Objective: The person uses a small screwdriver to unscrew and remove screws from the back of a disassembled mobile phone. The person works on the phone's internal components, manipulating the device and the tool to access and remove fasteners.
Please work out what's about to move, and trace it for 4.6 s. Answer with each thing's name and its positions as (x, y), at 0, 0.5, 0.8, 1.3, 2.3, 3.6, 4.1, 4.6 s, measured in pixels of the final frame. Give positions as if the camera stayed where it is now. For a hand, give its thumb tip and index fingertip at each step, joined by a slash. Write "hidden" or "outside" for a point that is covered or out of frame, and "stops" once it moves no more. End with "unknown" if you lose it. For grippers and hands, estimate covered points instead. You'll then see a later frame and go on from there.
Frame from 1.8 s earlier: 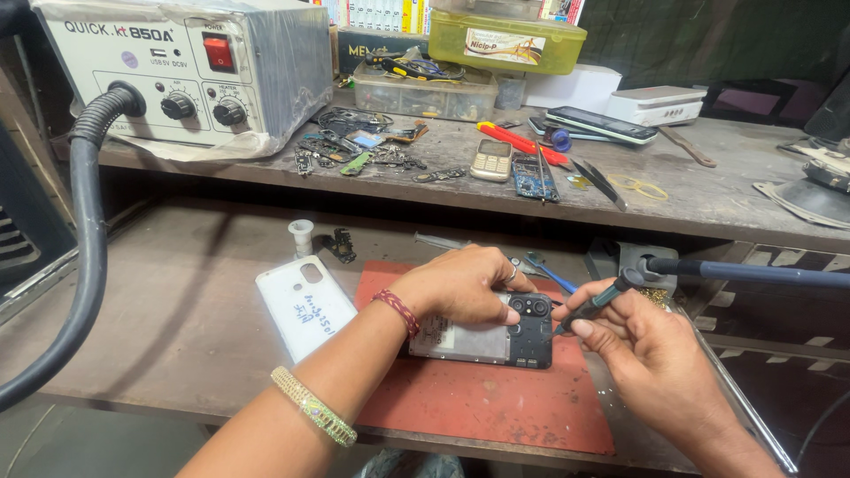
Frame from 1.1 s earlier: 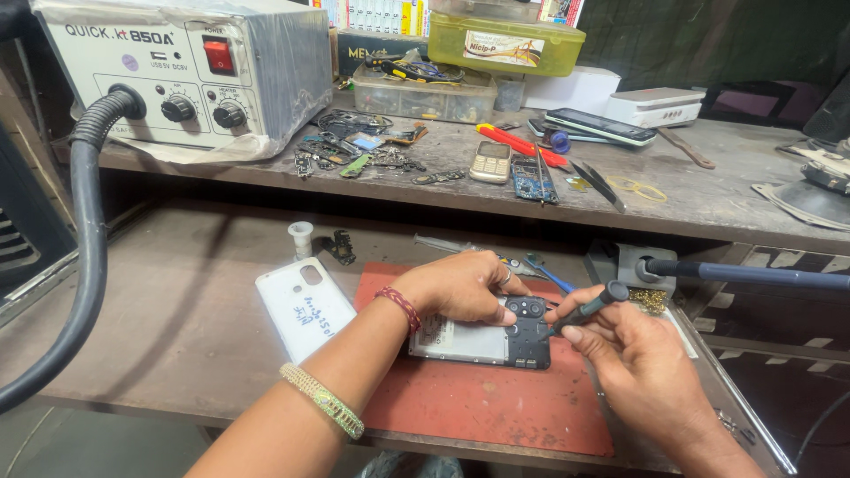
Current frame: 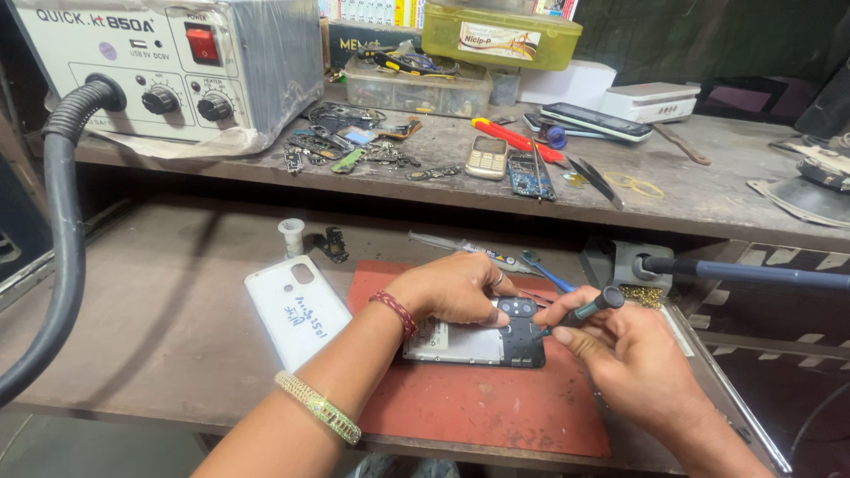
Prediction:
small dark green precision screwdriver: (584, 312) (583, 314) (582, 313) (588, 312) (572, 302) (577, 305) (577, 314) (626, 288)
black smartphone with back cover off: (474, 333) (474, 333) (474, 333) (474, 333) (475, 333) (475, 332) (475, 331) (488, 320)
left hand: (501, 324)/(519, 295) (498, 325)/(517, 299) (499, 324)/(517, 296) (497, 325)/(520, 297) (499, 325)/(516, 295) (498, 321)/(522, 298) (499, 325)/(528, 298) (515, 321)/(546, 282)
right hand: (553, 333)/(545, 323) (564, 329)/(560, 311) (569, 335)/(558, 317) (567, 328)/(567, 310) (563, 321)/(555, 299) (555, 321)/(562, 302) (575, 325)/(554, 316) (618, 307)/(611, 278)

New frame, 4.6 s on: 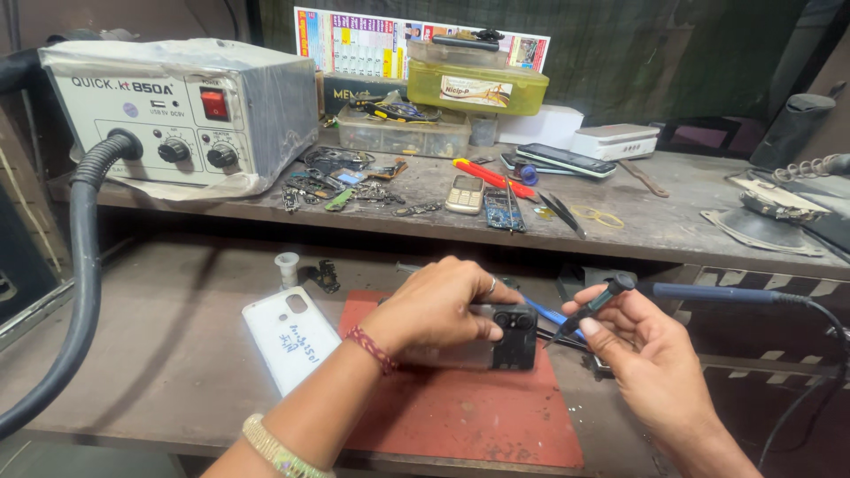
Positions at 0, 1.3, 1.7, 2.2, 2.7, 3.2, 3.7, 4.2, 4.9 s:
small dark green precision screwdriver: (591, 308) (598, 323) (588, 325) (575, 334) (552, 345) (550, 354) (556, 355) (563, 350) (559, 360)
black smartphone with back cover off: (467, 340) (492, 338) (495, 336) (495, 349) (480, 358) (473, 358) stops
left hand: (492, 340)/(519, 304) (514, 338)/(546, 315) (516, 338)/(540, 323) (516, 360)/(538, 341) (513, 359)/(537, 339) (527, 344)/(548, 329) (544, 340)/(575, 321) (570, 354)/(548, 336) (565, 349)/(589, 352)
right hand: (585, 325)/(578, 299) (594, 336)/(588, 314) (586, 341)/(578, 321) (574, 352)/(563, 329) (548, 368)/(537, 345) (547, 373)/(531, 353) (558, 372)/(537, 350) (562, 388)/(542, 374) (540, 386)/(530, 373)

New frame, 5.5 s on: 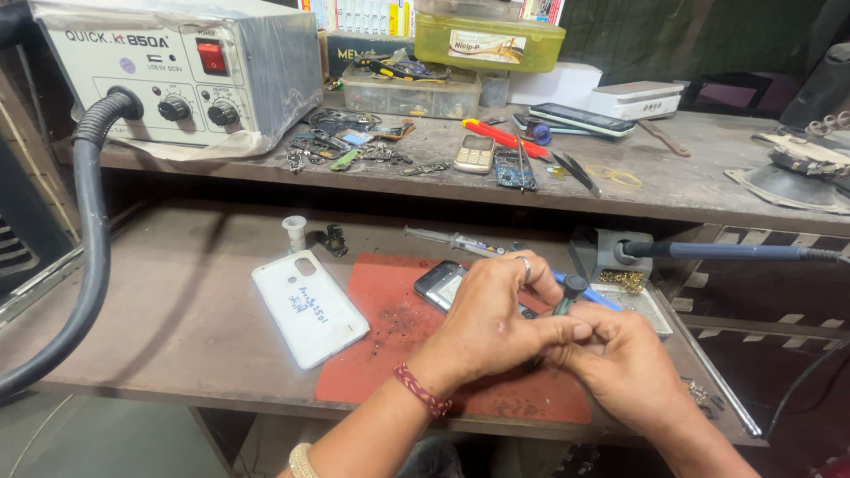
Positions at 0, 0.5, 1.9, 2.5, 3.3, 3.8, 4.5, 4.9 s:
left hand: (583, 334)/(546, 304) (571, 313)/(598, 307) (571, 334)/(544, 307) (579, 329)/(584, 317) (564, 307)/(580, 291) (595, 332)/(540, 311) (570, 324)/(564, 301) (590, 331)/(550, 298)
right hand: (544, 349)/(552, 351) (554, 344)/(536, 334) (541, 354)/(538, 351) (561, 354)/(546, 345) (551, 341)/(538, 340) (539, 353)/(536, 343) (553, 347)/(540, 343) (551, 348)/(542, 343)

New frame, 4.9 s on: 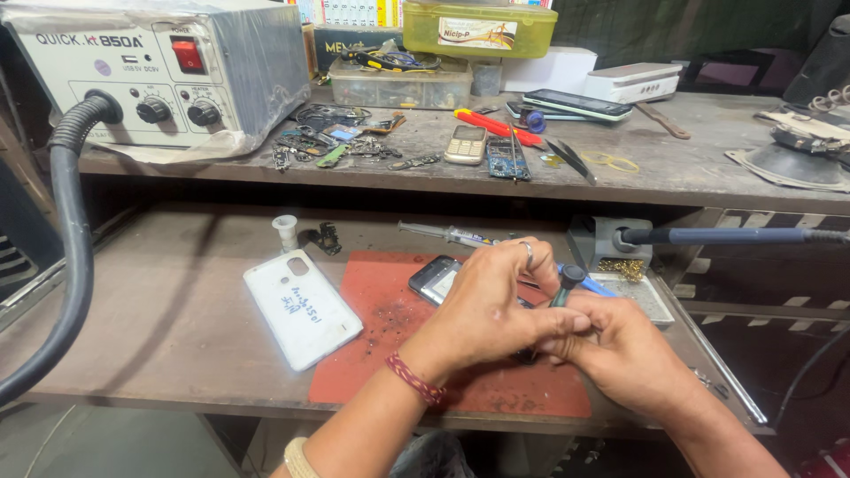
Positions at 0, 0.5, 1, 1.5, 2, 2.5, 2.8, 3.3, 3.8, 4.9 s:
small dark green precision screwdriver: (558, 303) (553, 297) (566, 290) (554, 289) (556, 292) (556, 299) (555, 297) (569, 307) (552, 296) (544, 291)
left hand: (583, 326)/(542, 293) (560, 309)/(548, 288) (575, 302)/(561, 285) (568, 307)/(537, 287) (587, 308)/(559, 283) (575, 322)/(541, 298) (590, 323)/(529, 297) (577, 295)/(605, 284) (581, 318)/(535, 297) (587, 317)/(516, 296)
right hand: (547, 344)/(538, 339) (551, 342)/(534, 332) (551, 335)/(540, 327) (544, 341)/(530, 327) (543, 335)/(536, 336) (560, 339)/(546, 338) (537, 350)/(562, 346) (547, 339)/(535, 336) (543, 350)/(558, 338) (535, 354)/(523, 335)

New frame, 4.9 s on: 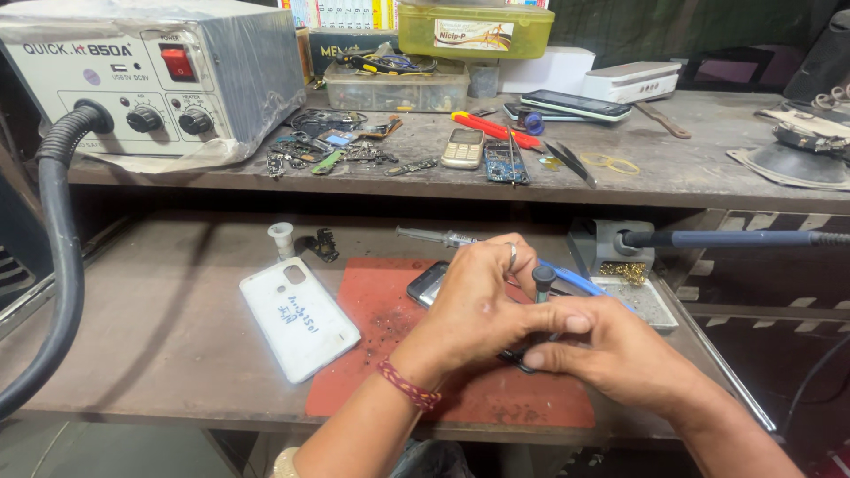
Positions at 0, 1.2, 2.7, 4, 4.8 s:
small dark green precision screwdriver: (541, 296) (551, 298) (545, 302) (550, 304) (547, 319)
black smartphone with back cover off: (470, 312) (470, 312) (470, 312) (487, 328) (484, 320)
left hand: (584, 324)/(511, 303) (572, 319)/(533, 290) (575, 322)/(516, 307) (510, 333)/(520, 292) (499, 365)/(535, 305)
right hand: (533, 361)/(520, 342) (537, 359)/(546, 351) (531, 345)/(556, 348) (546, 338)/(522, 318) (549, 342)/(530, 331)

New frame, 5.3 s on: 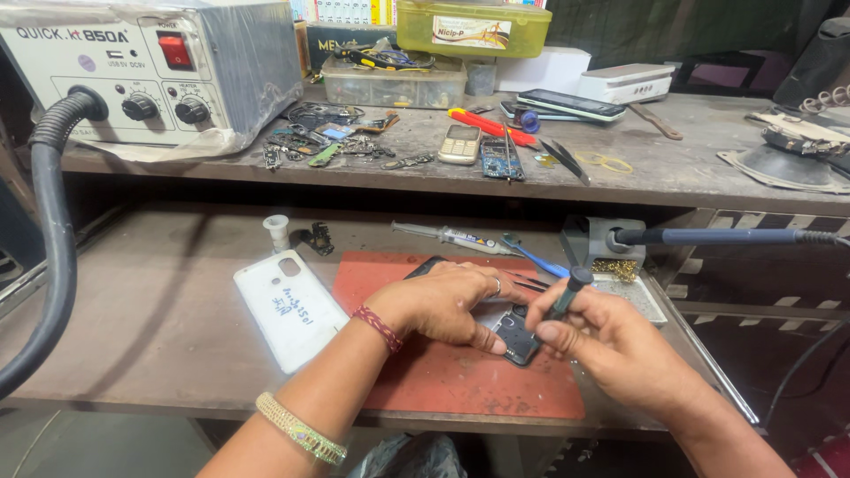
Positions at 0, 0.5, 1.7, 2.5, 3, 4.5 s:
small dark green precision screwdriver: (562, 304) (543, 309) (552, 312) (541, 290) (549, 308) (551, 295)
left hand: (493, 358)/(530, 304) (493, 361)/(517, 308) (523, 338)/(551, 273) (565, 308)/(542, 290) (564, 279)/(580, 269) (559, 300)/(546, 277)
right hand: (540, 333)/(531, 327) (549, 328)/(520, 311) (551, 329)/(532, 317) (535, 338)/(526, 324) (545, 327)/(527, 316) (535, 334)/(531, 305)

